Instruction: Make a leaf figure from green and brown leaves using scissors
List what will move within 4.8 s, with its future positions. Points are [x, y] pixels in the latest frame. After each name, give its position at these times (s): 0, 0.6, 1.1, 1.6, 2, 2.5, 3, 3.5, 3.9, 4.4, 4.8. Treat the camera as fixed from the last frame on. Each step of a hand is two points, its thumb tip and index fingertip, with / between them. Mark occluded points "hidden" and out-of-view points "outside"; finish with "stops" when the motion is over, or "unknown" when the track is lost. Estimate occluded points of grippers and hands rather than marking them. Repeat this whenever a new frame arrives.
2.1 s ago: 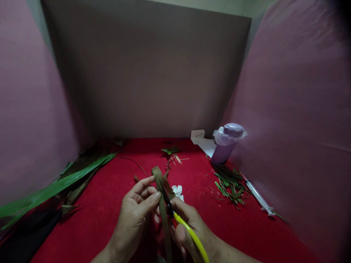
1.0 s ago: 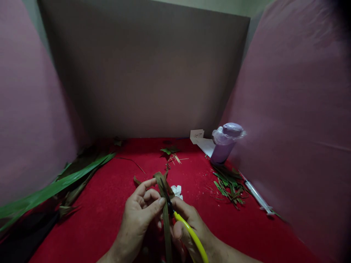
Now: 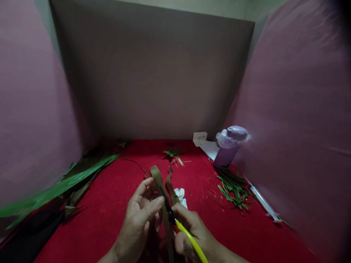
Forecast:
yellow-handled scissors: [178, 223] [173, 232] [175, 228] [177, 224] stops
narrow brown leaf strip: [165, 209] [154, 212] [157, 208] [159, 210] [164, 212] stops
left hand: [164, 195]/[161, 180] [154, 185]/[153, 189] [156, 187]/[157, 183] [156, 190]/[158, 186] [161, 192]/[160, 184] [164, 194]/[161, 185] [166, 195]/[161, 185] [166, 196]/[161, 184] [166, 197]/[160, 182] [165, 196]/[158, 178] [164, 197]/[158, 177]
right hand: [172, 247]/[167, 227] outside/[172, 237] [162, 258]/[173, 234] [171, 250]/[170, 228] [168, 248]/[168, 223] [169, 249]/[167, 222] [171, 248]/[168, 223] [169, 247]/[167, 222] [172, 250]/[166, 221] [184, 254]/[168, 223] [187, 259]/[170, 222]

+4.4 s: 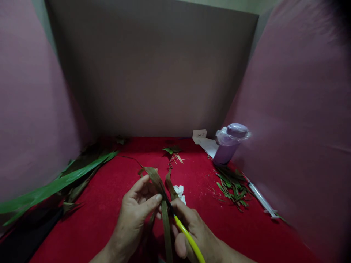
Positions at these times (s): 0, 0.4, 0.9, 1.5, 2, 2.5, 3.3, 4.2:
right hand: [183, 250]/[167, 219] [186, 255]/[169, 219] [182, 252]/[168, 221] [175, 245]/[166, 222] [168, 239]/[166, 222] [169, 236]/[166, 222] [171, 256]/[168, 227] [183, 256]/[169, 224]

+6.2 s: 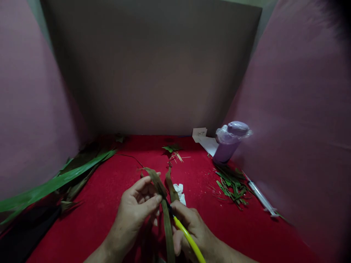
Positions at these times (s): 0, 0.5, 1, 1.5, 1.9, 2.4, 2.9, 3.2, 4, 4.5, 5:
narrow brown leaf strip: [166, 209] [165, 209] [167, 209] [162, 208] [159, 209] [163, 210] [163, 210] [162, 210] [162, 214] [162, 215] [167, 207]
left hand: [163, 194]/[161, 180] [162, 194]/[159, 177] [158, 187]/[159, 182] [154, 184]/[152, 187] [156, 186]/[155, 179] [160, 190]/[158, 179] [160, 190]/[159, 179] [160, 191]/[159, 180] [165, 194]/[162, 181] [165, 195]/[162, 179] [155, 186]/[157, 179]
right hand: [167, 242]/[167, 227] [168, 238]/[165, 228] [167, 236]/[165, 225] [166, 239]/[167, 225] [162, 248]/[168, 224] [165, 241]/[167, 221] [168, 242]/[165, 226] [167, 243]/[164, 224] [166, 244]/[166, 223] [164, 240]/[165, 225] [166, 237]/[167, 225]

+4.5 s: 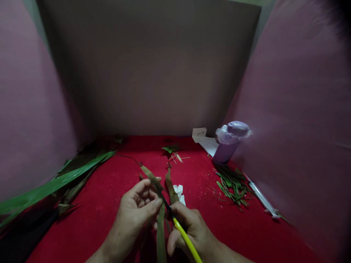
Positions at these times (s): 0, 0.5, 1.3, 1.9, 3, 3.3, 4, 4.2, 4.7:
narrow brown leaf strip: [161, 218] [166, 209] [152, 217] [153, 217] [155, 217] [159, 216] [162, 215] [162, 215] [157, 219]
left hand: [164, 197]/[161, 181] [154, 188]/[156, 181] [158, 191]/[157, 179] [159, 193]/[157, 180] [158, 192]/[157, 182] [158, 192]/[158, 183] [157, 189]/[156, 191] [157, 189]/[155, 193] [158, 191]/[155, 198]
right hand: [164, 244]/[164, 228] [165, 241]/[167, 227] [163, 246]/[169, 227] [165, 247]/[169, 228] [166, 242]/[171, 229] [165, 242]/[169, 228] [163, 236]/[168, 226] [162, 237]/[169, 226] [159, 250]/[174, 225]

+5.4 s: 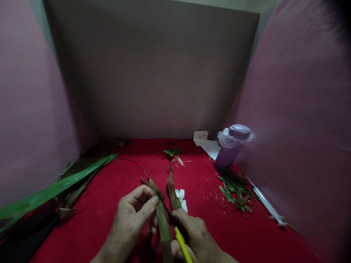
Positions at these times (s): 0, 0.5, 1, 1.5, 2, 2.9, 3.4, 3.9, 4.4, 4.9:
yellow-handled scissors: [177, 230] [177, 232] [176, 231] [177, 232] [177, 232] [177, 231] [177, 231] [178, 231] [184, 215] [192, 197]
narrow brown leaf strip: [163, 224] [166, 223] [156, 227] [154, 228] [159, 228] [154, 230] [153, 231] [155, 231] [153, 226] [141, 211]
left hand: [161, 197]/[156, 205] [155, 195]/[155, 204] [157, 196]/[155, 207] [159, 198]/[156, 208] [155, 195]/[154, 202] [160, 199]/[158, 208] [157, 197]/[155, 207] [159, 198]/[157, 211] [154, 193]/[153, 203] [108, 167]/[109, 165]
right hand: [168, 245]/[170, 232] [168, 242]/[168, 231] [161, 255]/[173, 231] [163, 255]/[172, 234] [166, 246]/[170, 231] [167, 245]/[172, 231] [163, 250]/[173, 229] [166, 246]/[172, 229] [172, 226]/[177, 217] [181, 198]/[183, 193]

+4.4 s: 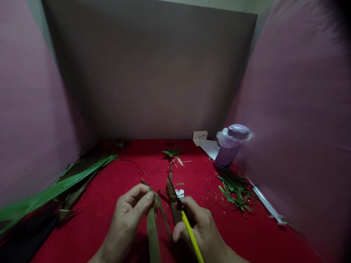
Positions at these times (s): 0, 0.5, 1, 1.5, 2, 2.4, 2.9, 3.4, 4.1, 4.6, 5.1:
yellow-handled scissors: [184, 216] [191, 197] [193, 192] [201, 187] [207, 185] [206, 186] [206, 186] [205, 186] [177, 220] [182, 224] [186, 208]
narrow brown leaf strip: [152, 226] [141, 212] hidden hidden hidden hidden hidden hidden hidden hidden hidden
large brown cut leaf: [175, 210] [175, 210] [175, 210] [198, 259] outside [208, 254] [181, 184] [168, 208] [152, 225] [153, 224] [147, 225]
left hand: [153, 193]/[153, 203] [107, 168]/[108, 166] [137, 173]/[137, 175] [191, 259]/[184, 262] [176, 210]/[170, 218] [167, 174]/[166, 180] [155, 128]/[155, 130] [151, 159]/[152, 157] [154, 182]/[155, 185] [142, 176]/[146, 178] [135, 173]/[139, 176]
right hand: [172, 226]/[177, 217] [181, 199]/[183, 193] [183, 192]/[184, 187] [192, 183]/[192, 179] [198, 180]/[200, 175] [196, 181]/[198, 176] [196, 181]/[198, 176] [195, 182]/[196, 177] [171, 230]/[171, 211] [168, 246]/[173, 210] [173, 212]/[175, 202]

